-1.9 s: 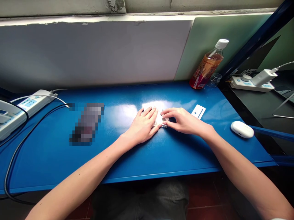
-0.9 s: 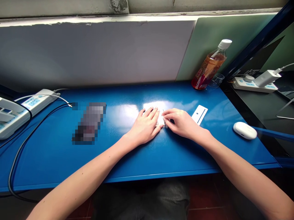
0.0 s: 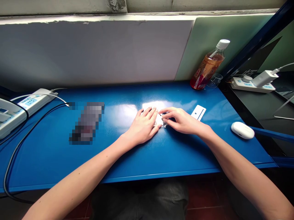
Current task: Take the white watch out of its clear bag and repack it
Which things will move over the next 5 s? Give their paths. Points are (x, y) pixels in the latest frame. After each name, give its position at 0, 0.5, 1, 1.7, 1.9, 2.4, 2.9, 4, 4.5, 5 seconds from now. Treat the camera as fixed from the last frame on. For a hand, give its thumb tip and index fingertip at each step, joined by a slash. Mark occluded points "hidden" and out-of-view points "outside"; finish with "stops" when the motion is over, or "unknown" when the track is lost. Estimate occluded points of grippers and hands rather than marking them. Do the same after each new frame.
left hand: (161, 125)/(158, 112) (161, 125)/(158, 112) (160, 125)/(158, 111) (161, 125)/(158, 113) (161, 125)/(158, 113) (161, 125)/(158, 112) (160, 125)/(158, 112) (154, 117)/(162, 106) (152, 112)/(152, 106) (159, 122)/(155, 104)
right hand: (165, 120)/(162, 126) (167, 129)/(156, 120) (165, 125)/(159, 126) (166, 120)/(160, 124) (167, 120)/(160, 122) (166, 133)/(155, 120) (165, 133)/(157, 123) (171, 106)/(170, 106) (166, 106)/(165, 105) (166, 109)/(163, 110)

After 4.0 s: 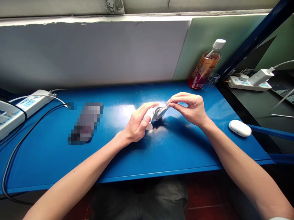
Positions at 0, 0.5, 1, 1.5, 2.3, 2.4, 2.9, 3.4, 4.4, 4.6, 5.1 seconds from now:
clear plastic bag with white insert: (157, 114) (159, 117) (160, 119) (159, 120) (159, 119) (159, 120) (159, 119) (159, 119) (157, 118) stops
left hand: (152, 116)/(159, 105) (150, 111)/(150, 105) (157, 121)/(154, 104) (161, 130)/(157, 109) (161, 130)/(156, 109) (161, 132)/(157, 110) (159, 136)/(156, 109) (158, 136)/(154, 108) (152, 123)/(154, 108) (152, 119)/(152, 108) (156, 130)/(153, 111)
right hand: (169, 105)/(167, 105) (164, 105)/(163, 104) (164, 109)/(162, 109) (163, 123)/(157, 112) (164, 133)/(159, 108) (165, 133)/(159, 108) (166, 134)/(160, 107) (167, 133)/(162, 105) (165, 117)/(162, 106) (166, 119)/(160, 110) (167, 127)/(163, 109)

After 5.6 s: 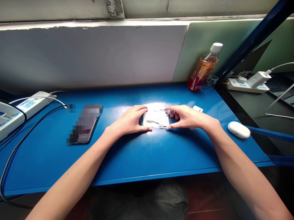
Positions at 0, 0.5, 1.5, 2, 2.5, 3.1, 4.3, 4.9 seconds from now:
right hand: (167, 129)/(164, 111) (168, 128)/(162, 112) (168, 128)/(162, 110) (168, 130)/(164, 110) (168, 130)/(162, 112) (167, 118)/(162, 115) (163, 130)/(158, 114) (164, 129)/(160, 114)

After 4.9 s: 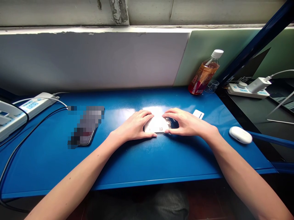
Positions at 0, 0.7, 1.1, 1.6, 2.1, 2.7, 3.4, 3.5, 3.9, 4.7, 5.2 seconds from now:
left hand: (156, 137)/(156, 119) (157, 136)/(156, 119) (157, 135)/(155, 120) (157, 133)/(155, 120) (155, 132)/(154, 119) (156, 131)/(155, 117) stops
right hand: (166, 132)/(161, 117) (170, 123)/(162, 119) (169, 124)/(160, 118) (168, 123)/(160, 119) (173, 119)/(168, 120) (167, 119)/(165, 121) (164, 123)/(168, 126) (165, 123)/(168, 125) (173, 120)/(171, 120) (168, 126)/(164, 115) (164, 125)/(164, 120)

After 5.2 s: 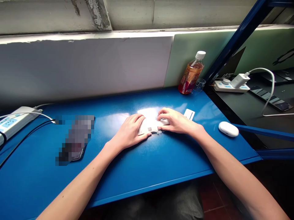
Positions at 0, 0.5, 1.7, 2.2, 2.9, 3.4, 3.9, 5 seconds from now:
white wristwatch: (164, 121) (163, 113) (166, 122) (162, 109) (150, 110) (152, 108) (150, 111) (152, 109)
clear plastic bag with white insert: (149, 125) (150, 122) (150, 126) (137, 126) stops
left hand: (150, 134)/(147, 120) (150, 133)/(147, 120) (145, 125)/(149, 124) (155, 130)/(157, 136) (158, 126)/(165, 135) (155, 124)/(162, 131) (158, 126)/(165, 133) (158, 127)/(164, 131)
right hand: (158, 128)/(158, 123) (163, 115)/(161, 113) (155, 126)/(156, 121) (159, 106)/(151, 111) (154, 103)/(137, 105) (159, 98)/(140, 103) (155, 102)/(138, 107) (153, 102)/(143, 107)

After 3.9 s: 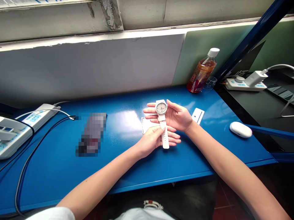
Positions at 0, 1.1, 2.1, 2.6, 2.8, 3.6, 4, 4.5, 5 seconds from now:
white wristwatch: (161, 109) (163, 107) (162, 107) (161, 109) (162, 109) (161, 109) (172, 100) (167, 109) (165, 116)
left hand: (169, 124)/(175, 131) (169, 125)/(174, 129) (172, 130)/(178, 131) (172, 133)/(177, 130) (172, 135)/(179, 133) (172, 134)/(180, 134) (154, 115)/(170, 120) (162, 121)/(164, 115) (173, 129)/(176, 131)
right hand: (166, 100)/(149, 105) (165, 101)/(154, 106) (161, 106)/(151, 102) (162, 103)/(149, 108) (160, 120)/(149, 107) (163, 104)/(149, 106) (176, 90)/(168, 92) (172, 99)/(163, 103) (167, 100)/(150, 105)

